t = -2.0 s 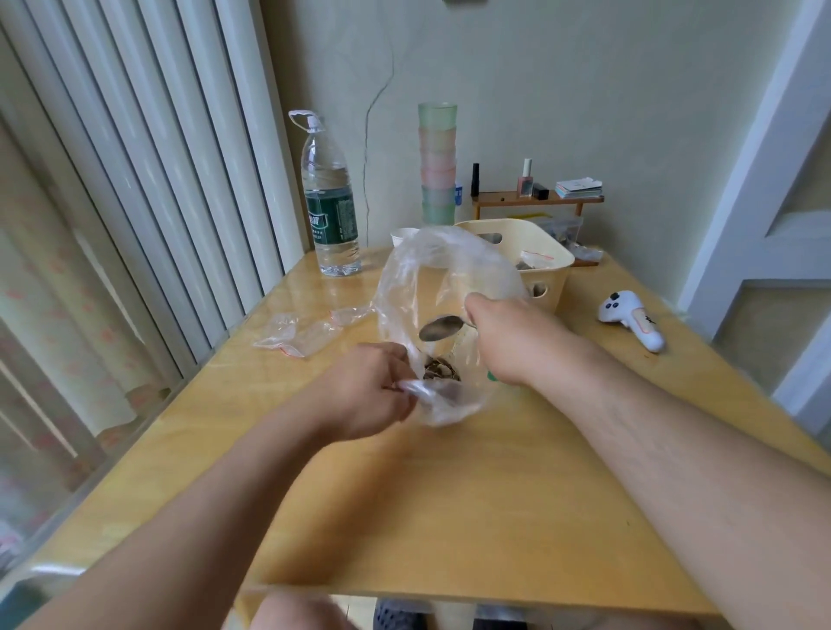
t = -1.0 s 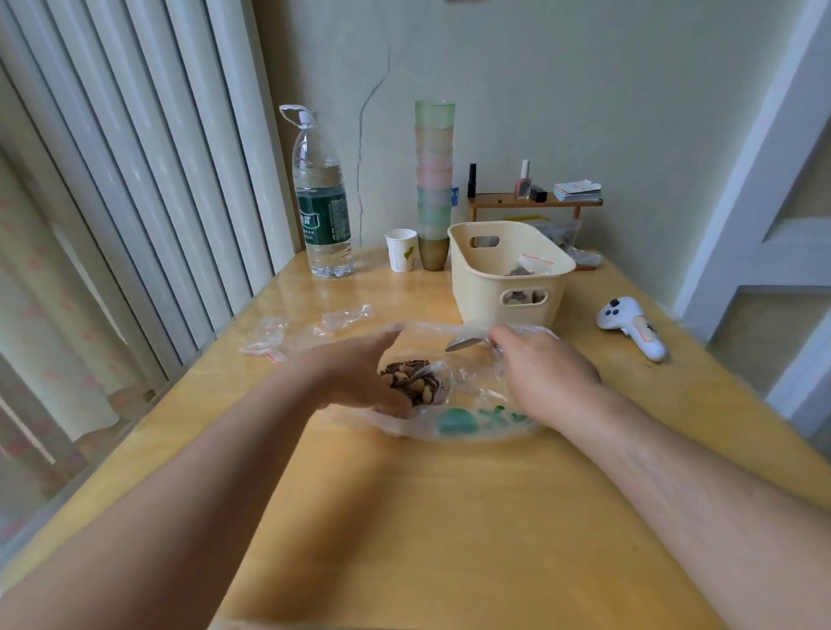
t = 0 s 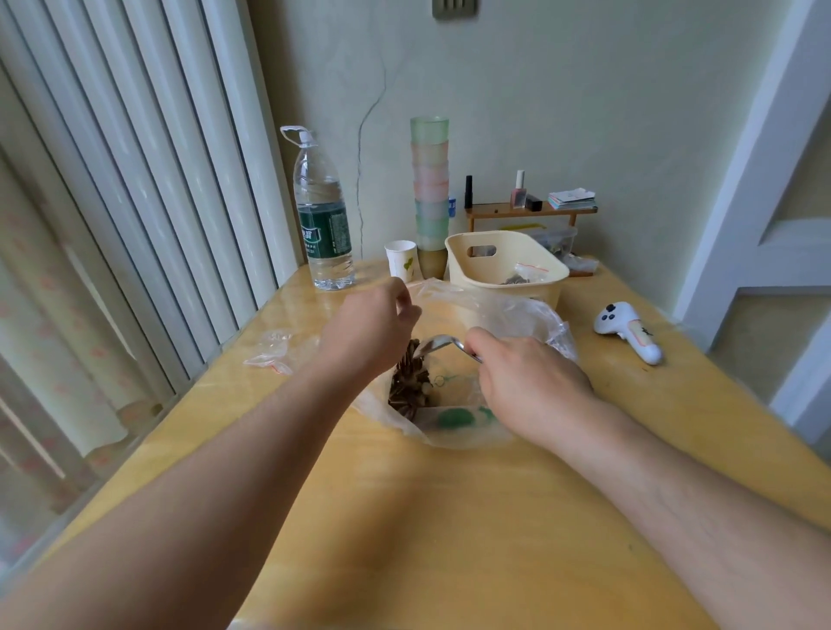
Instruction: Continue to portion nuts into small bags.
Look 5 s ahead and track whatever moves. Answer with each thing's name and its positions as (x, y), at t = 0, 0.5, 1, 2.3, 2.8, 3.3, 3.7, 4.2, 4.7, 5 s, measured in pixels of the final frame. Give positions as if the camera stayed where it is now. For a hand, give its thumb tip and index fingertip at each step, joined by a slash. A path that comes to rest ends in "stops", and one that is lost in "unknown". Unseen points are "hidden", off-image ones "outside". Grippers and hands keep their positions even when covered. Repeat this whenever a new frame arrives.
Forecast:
large clear plastic bag of nuts: (452, 370) (443, 372) (441, 391) (443, 386) (446, 383) (452, 389) (457, 397) (457, 396) (458, 382) (474, 386)
long-handled metal ladle: (452, 342) (435, 343) (451, 352) (454, 348) (460, 328) (465, 347) (466, 355) (464, 363) (478, 352) (488, 349)
left hand: (413, 301)/(406, 302) (410, 301)/(407, 310) (392, 364)/(386, 373) (410, 353)/(402, 358) (402, 336)/(401, 332) (412, 327)/(413, 372) (433, 371)/(426, 372) (429, 369)/(416, 351) (398, 337)/(375, 303) (414, 356)/(452, 337)
right hand: (499, 360)/(469, 344) (472, 376)/(450, 357) (499, 379)/(476, 368) (496, 378)/(476, 366) (488, 354)/(477, 346) (492, 369)/(476, 355) (493, 378)/(479, 363) (479, 378)/(474, 367) (497, 366)/(492, 363) (501, 357)/(489, 350)

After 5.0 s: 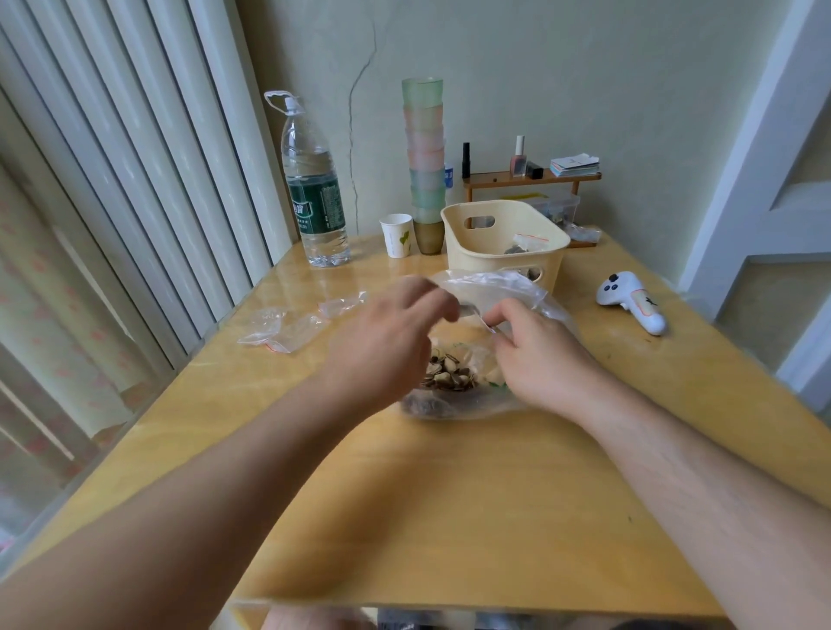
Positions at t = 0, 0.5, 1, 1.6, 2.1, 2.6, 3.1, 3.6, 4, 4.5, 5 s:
large clear plastic bag of nuts: (467, 359) (445, 363) (457, 370) (463, 368) (442, 366) stops
long-handled metal ladle: (480, 318) (444, 342) (475, 341) (474, 329) (499, 337) (531, 348) (531, 348) (531, 348) hidden hidden hidden
small clear zip bag with red strip: (340, 305) (340, 305) (340, 305) (340, 305) (340, 305) (350, 288) (416, 271) (427, 302) (430, 305) (439, 303) (441, 315)
left hand: (407, 330)/(446, 309) (383, 373)/(388, 350) (452, 430)/(422, 348) (452, 441)/(443, 335) (344, 314)/(357, 307) (337, 309)/(339, 316) (424, 292)/(425, 286) (441, 309)/(434, 306) (427, 312)/(428, 300) (424, 291)/(420, 265) (425, 329)/(417, 287)
right hand: (498, 329)/(485, 322) (485, 352)/(469, 352) (501, 358)/(493, 352) (496, 348)/(497, 347) (427, 330)/(425, 335) (420, 342)/(415, 344) (423, 319)/(434, 294) (441, 326)/(439, 310) (449, 323)/(453, 308) (463, 314)/(458, 303) (472, 303)/(474, 289)

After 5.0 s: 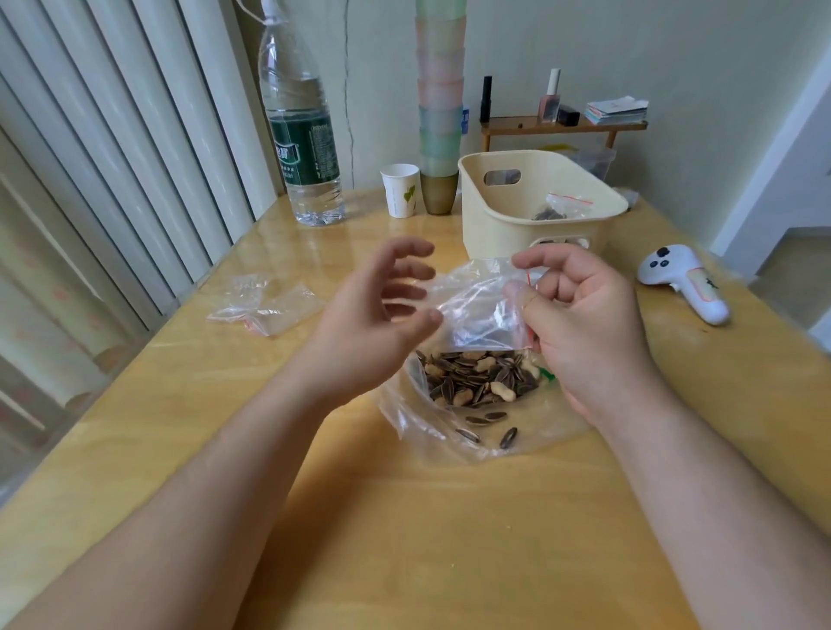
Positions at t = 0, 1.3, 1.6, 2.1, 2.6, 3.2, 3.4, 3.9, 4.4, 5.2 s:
long-handled metal ladle: hidden (523, 349) (533, 353) (498, 325) (538, 314) (539, 318) (540, 326) (550, 297) (603, 243) (512, 206)
small clear zip bag with red strip: (483, 312) (449, 319) (449, 330) (435, 319) (405, 371) (418, 360) (421, 356) (420, 342) (444, 341) (454, 334)
left hand: (445, 318)/(436, 262) (484, 338)/(466, 288) (490, 348)/(474, 301) (464, 331)/(458, 297) (460, 364)/(462, 342) (467, 361)/(469, 331) (470, 360)/(466, 335) (471, 326)/(467, 309) (479, 354)/(451, 300) (495, 345)/(461, 297)
right hand: (508, 285)/(513, 267) (554, 354)/(561, 364) (582, 370)/(575, 369) (527, 340)/(483, 328) (540, 287)/(559, 328) (532, 320)/(536, 334) (537, 327)/(541, 342) (516, 318)/(524, 318) (575, 243)/(572, 263) (503, 228)/(517, 241)

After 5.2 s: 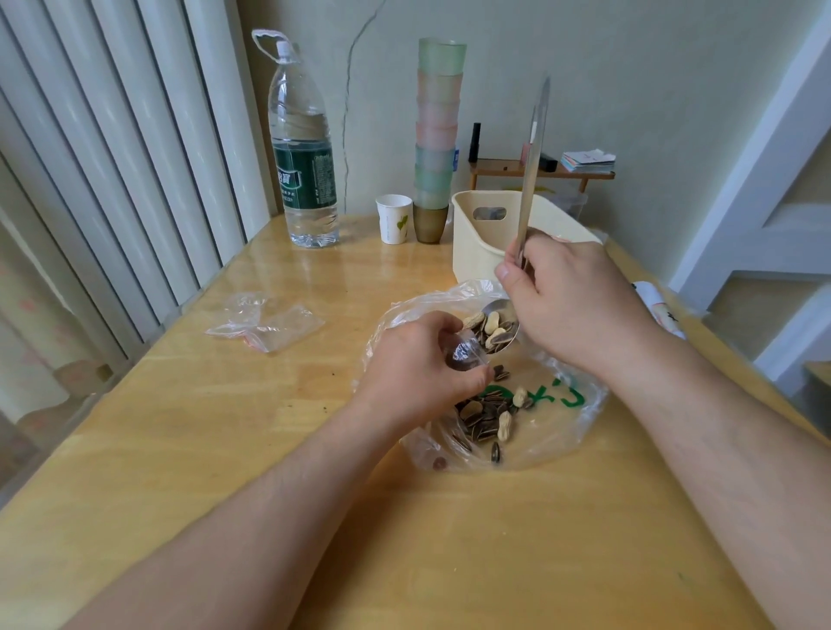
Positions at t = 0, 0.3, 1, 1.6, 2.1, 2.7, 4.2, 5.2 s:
long-handled metal ladle: (522, 247) (521, 241) (516, 234) (571, 298) (540, 306) (580, 297) (586, 283) (575, 354)
small clear zip bag with red strip: (461, 353) (464, 350) (460, 343) (453, 338) (451, 341) (445, 328) (444, 333) (442, 335)
left hand: (489, 366)/(458, 320) (487, 361)/(463, 323) (483, 355)/(455, 309) (488, 349)/(457, 316) (489, 352)/(457, 322) (472, 343)/(447, 310) (472, 341)/(444, 308) (437, 299)/(452, 303)
right hand: (503, 261)/(513, 273) (503, 256)/(513, 267) (496, 254)/(507, 262) (564, 319)/(582, 338) (523, 329)/(531, 340) (549, 300)/(548, 318) (559, 296)/(561, 318) (546, 351)/(549, 351)

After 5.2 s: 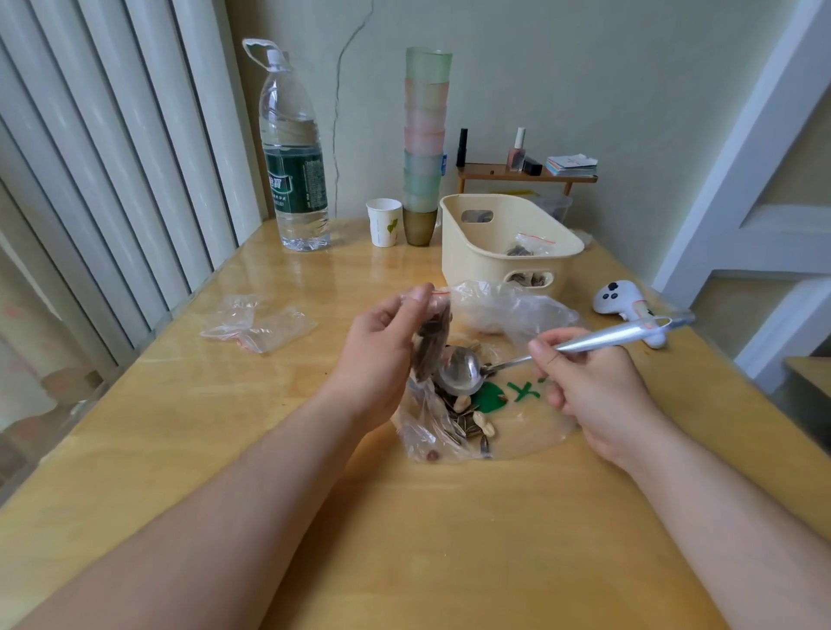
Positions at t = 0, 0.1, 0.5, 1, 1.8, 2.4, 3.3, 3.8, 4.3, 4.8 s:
long-handled metal ladle: (558, 349) (557, 355) (586, 308) (545, 325) (594, 263) (536, 228) (555, 251) (499, 337) (538, 430) (538, 430)
small clear zip bag with red strip: (431, 333) (429, 324) (410, 313) (426, 330) (442, 332) (450, 342) (444, 335) (425, 331) (444, 336) (437, 345)
left hand: (425, 298)/(441, 302) (416, 291)/(441, 301) (399, 276)/(407, 272) (424, 295)/(422, 284) (463, 337)/(438, 296) (487, 350)/(435, 274) (479, 341)/(426, 268) (441, 305)/(389, 265) (458, 315)/(420, 260) (422, 281)/(416, 252)
right hand: (531, 346)/(533, 347) (528, 361)/(527, 356) (560, 308)/(559, 327) (523, 332)/(530, 361) (583, 245)/(574, 267) (518, 233)/(516, 252) (535, 251)/(527, 271) (530, 338)/(507, 334) (565, 383)/(500, 364) (447, 323)/(443, 311)

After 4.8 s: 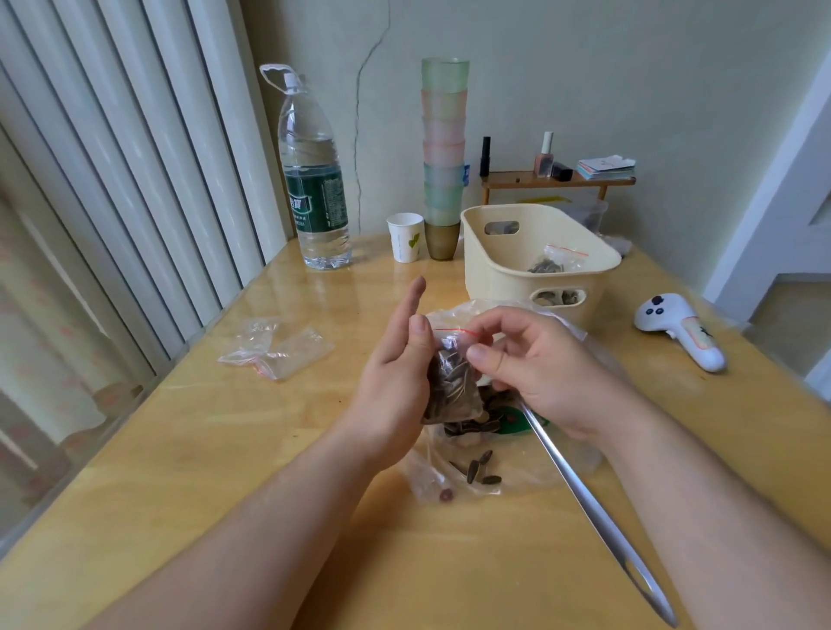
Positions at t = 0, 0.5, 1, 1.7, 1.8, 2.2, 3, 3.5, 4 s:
small clear zip bag with red strip: (452, 377) (474, 370) (487, 363) (482, 354) (481, 355) (482, 359) (472, 368) (475, 370) (483, 371)
left hand: (432, 308)/(428, 274) (473, 343)/(478, 345) (468, 335)/(473, 341) (453, 325)/(458, 333) (449, 324)/(457, 331) (449, 327)/(451, 329) (446, 337)/(457, 345) (463, 338)/(469, 343) (468, 338)/(472, 343)
right hand: (463, 351)/(457, 340) (489, 357)/(504, 349) (507, 344)/(517, 316) (510, 329)/(508, 323) (509, 329)/(505, 325) (510, 331)/(508, 327) (490, 343)/(491, 343) (487, 345)/(487, 337) (490, 341)/(493, 341)

